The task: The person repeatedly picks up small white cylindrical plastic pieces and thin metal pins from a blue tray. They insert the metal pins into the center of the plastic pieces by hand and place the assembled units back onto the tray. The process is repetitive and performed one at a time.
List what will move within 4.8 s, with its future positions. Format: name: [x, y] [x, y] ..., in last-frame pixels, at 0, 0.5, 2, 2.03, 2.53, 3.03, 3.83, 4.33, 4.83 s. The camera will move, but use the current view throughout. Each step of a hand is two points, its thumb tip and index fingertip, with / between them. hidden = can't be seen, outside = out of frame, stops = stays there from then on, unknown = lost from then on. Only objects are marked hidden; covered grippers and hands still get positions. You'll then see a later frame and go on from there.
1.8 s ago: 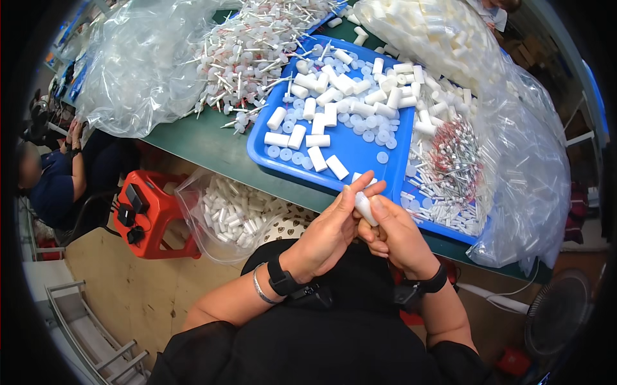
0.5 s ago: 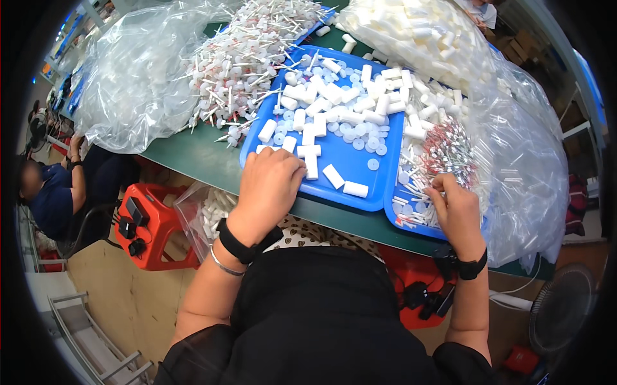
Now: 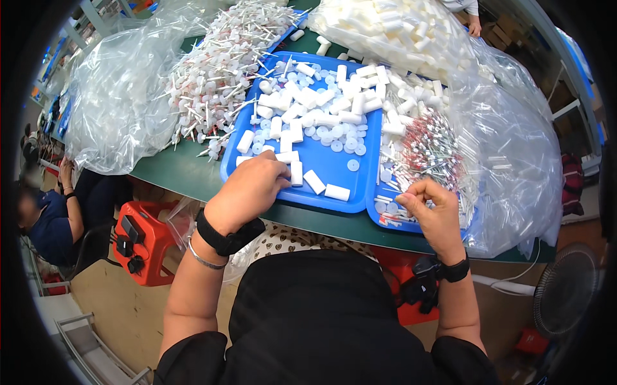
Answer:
metal pin with red wires: [396, 199] [371, 215] [363, 217] [363, 217] [355, 224] [350, 206] [362, 211] [348, 215] [326, 215]
translucent round plastic disc: hidden [338, 203] [357, 214] [358, 214] [341, 209] [330, 196] [354, 209] [342, 212] [310, 201]
left hand: [284, 183]/[284, 176] [326, 193]/[339, 193] [348, 214]/[361, 212] [348, 215]/[361, 213] [331, 202]/[346, 203] [322, 193]/[335, 190] [347, 208]/[361, 203] [339, 212]/[349, 209] [298, 196]/[316, 193]
right hand: [399, 199]/[405, 198] [378, 221]/[380, 216] [369, 224]/[371, 222] [368, 224]/[370, 223] [404, 189]/[406, 189] [389, 211]/[390, 205] [367, 219]/[361, 219] [351, 229]/[351, 221] [404, 193]/[405, 185]

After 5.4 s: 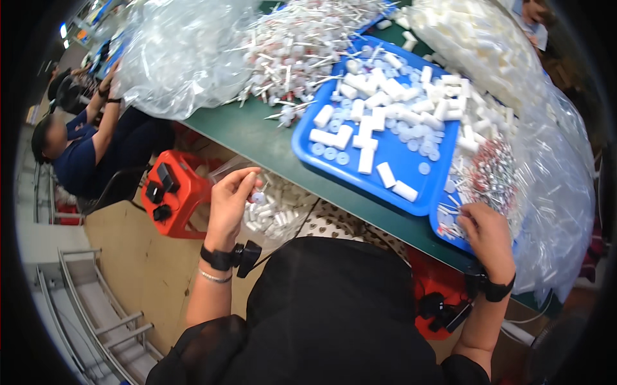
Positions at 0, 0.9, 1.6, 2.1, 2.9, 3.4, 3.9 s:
white plastic cylinder: [405, 192] [405, 192] [402, 183] [411, 218] [417, 227] [415, 235] [408, 244]
metal pin with red wires: hidden hidden [274, 185] [406, 237] [433, 233] [427, 246] [420, 259]
translucent round plastic disc: hidden hidden [258, 185] [398, 213] [404, 215] [405, 220] hidden
left hand: [251, 177]/[256, 171] [270, 205]/[264, 200] [252, 179]/[259, 174] [389, 207]/[401, 204] [402, 216]/[408, 208] [404, 220]/[408, 198] [412, 235]/[407, 231]
right hand: [464, 221]/[466, 212] [464, 227]/[465, 213] [407, 195]/[412, 186] [415, 231]/[413, 202] [431, 226]/[423, 220] [429, 241]/[422, 228] [506, 241]/[515, 240]

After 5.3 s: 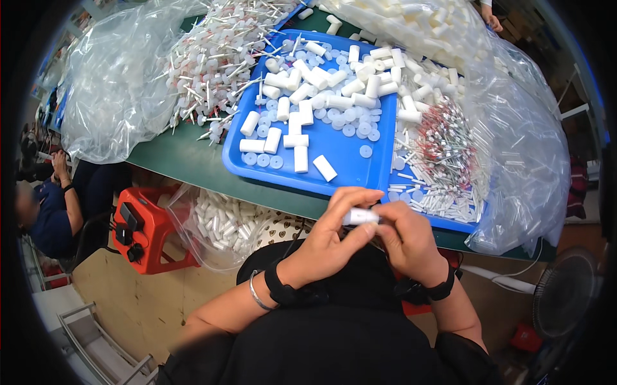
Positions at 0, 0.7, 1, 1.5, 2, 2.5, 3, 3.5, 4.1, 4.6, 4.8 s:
white plastic cylinder: [362, 217] [367, 217] [369, 225] [353, 216] [350, 209] [348, 215] [222, 228] hidden hidden hidden hidden
translucent round plastic disc: [277, 162] [277, 162] [277, 162] [277, 162] [277, 162] [277, 162] [277, 162] hidden hidden [353, 200] [356, 202]
left hand: [370, 226]/[378, 197] [353, 196]/[381, 183] [360, 201]/[391, 193] [342, 194]/[374, 188] [329, 192]/[363, 178] [337, 185]/[372, 184] [210, 206]/[222, 206] [280, 166]/[277, 161] [311, 147]/[307, 143] [339, 190]/[361, 189] [344, 193]/[363, 192]
right hand: [375, 230]/[376, 214] [362, 225]/[368, 206] [365, 226]/[366, 214] [352, 222]/[355, 203] [346, 219]/[349, 199] [359, 205]/[336, 223] [403, 197]/[403, 193] [423, 184]/[423, 182] [453, 174]/[448, 167] [403, 192]/[395, 188] [405, 188]/[397, 185]

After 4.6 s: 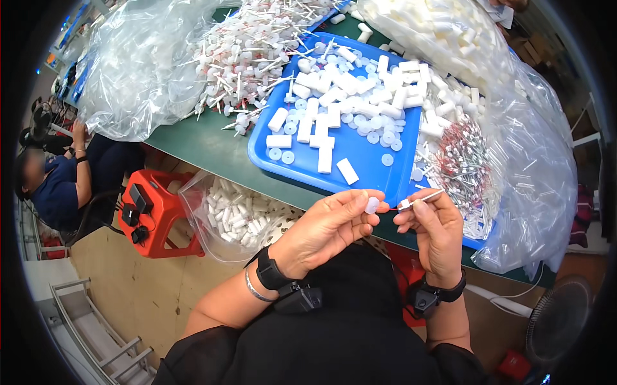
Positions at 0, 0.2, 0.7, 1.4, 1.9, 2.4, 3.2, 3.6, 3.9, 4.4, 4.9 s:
white plastic cylinder: [347, 171] [347, 171] [347, 171] [347, 171] [347, 171] [347, 171] [347, 171] [346, 168] [352, 169] [373, 206] [365, 228]
metal pin with red wires: [417, 200] [420, 198] [427, 199] [390, 212] [392, 219] [390, 204] [395, 210] [323, 181] [343, 189] [369, 222] [374, 233]
translucent round plastic disc: [372, 205] [375, 207] [380, 210] [384, 209] [377, 202] [372, 189] [385, 203] [302, 170] [324, 174] [344, 192] [364, 209]
left hand: [360, 194]/[380, 195] [364, 197]/[381, 199] [370, 198]/[385, 199] [375, 207]/[386, 205] [369, 196]/[381, 197] [363, 187]/[374, 183] [377, 203]/[384, 193] [289, 167]/[309, 163] [318, 172]/[336, 164] [353, 196]/[367, 191] [353, 205]/[367, 205]
right hand: [421, 202]/[413, 198] [422, 199]/[414, 195] [425, 202]/[419, 194] [397, 224]/[397, 215] [428, 197]/[428, 195] [419, 220]/[421, 214] [406, 210]/[395, 223] [355, 179]/[369, 176] [362, 176]/[366, 171] [382, 199]/[371, 201] [375, 232]/[372, 217]

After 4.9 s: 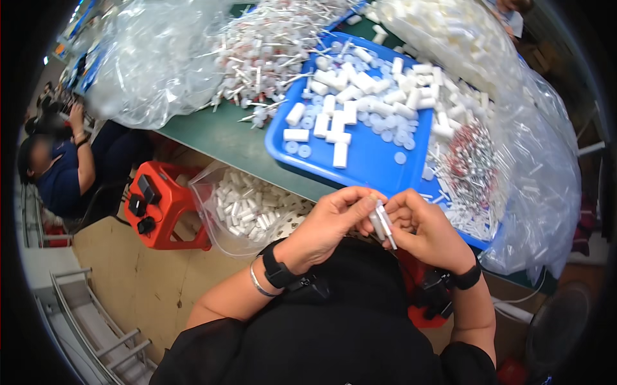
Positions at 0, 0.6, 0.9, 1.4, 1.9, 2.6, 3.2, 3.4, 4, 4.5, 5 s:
white plastic cylinder: [379, 222] [379, 221] [380, 226] [384, 223] [374, 217] [397, 211] [398, 228] [393, 224] [388, 211] [381, 203] [377, 201]
metal pin with red wires: [387, 228] [385, 240] [389, 239] [395, 232] [385, 227] [409, 216] hidden hidden hidden hidden hidden
translucent round plastic disc: [378, 204] [369, 205] [368, 210] [369, 209] [358, 204] [377, 201] hidden hidden hidden hidden hidden
left hand: [368, 200]/[380, 201] [375, 218]/[380, 200] [378, 210]/[375, 216] [380, 210]/[382, 216] [370, 204]/[372, 210] [390, 198]/[398, 203] [398, 232]/[412, 202] [399, 222]/[412, 194] [379, 187]/[405, 179] [365, 177]/[398, 175] [356, 179]/[383, 173]
right hand: [388, 228]/[385, 213] [438, 224]/[437, 217] [508, 208]/[507, 199] [499, 196]/[500, 189] [506, 204]/[506, 200] [472, 221]/[478, 203] [399, 233]/[398, 220] [388, 235]/[391, 216] [378, 215]/[389, 199] [371, 209]/[382, 195] [392, 191]/[366, 211]

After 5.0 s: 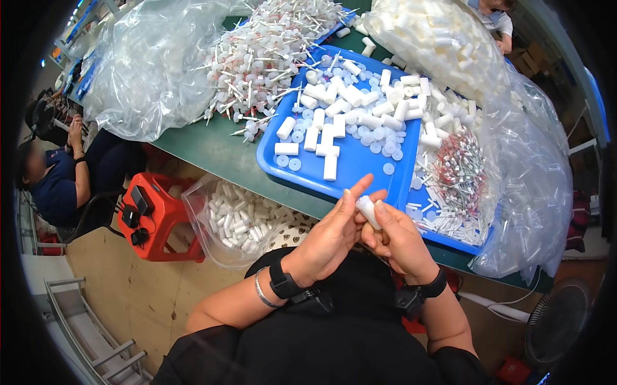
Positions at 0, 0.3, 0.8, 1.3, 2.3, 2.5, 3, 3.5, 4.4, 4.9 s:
white plastic cylinder: [367, 210] [353, 213] hidden hidden hidden hidden hidden hidden hidden hidden
metal pin with red wires: hidden hidden hidden hidden [404, 216] [405, 218] [408, 216] [405, 221] [419, 187] [415, 179]
translucent round plastic disc: hidden hidden hidden hidden [380, 205] [377, 206] [381, 209] [376, 196] [396, 184] [400, 169]
left hand: [346, 189]/[373, 183] [344, 195]/[374, 195] [214, 204]/[210, 191] [370, 169]/[377, 155] [368, 190]/[389, 197] [367, 190]/[386, 197] [372, 198]/[386, 199] [363, 180]/[386, 194] [388, 167]/[405, 186] [393, 155]/[407, 172]
right hand: [382, 200]/[356, 220] [349, 217]/[348, 211] [440, 205]/[445, 200] [453, 205]/[456, 206] [412, 222]/[417, 219] [413, 225]/[419, 221] [418, 225]/[421, 217] [415, 227]/[418, 224] [425, 191]/[418, 196] [419, 181]/[411, 192]

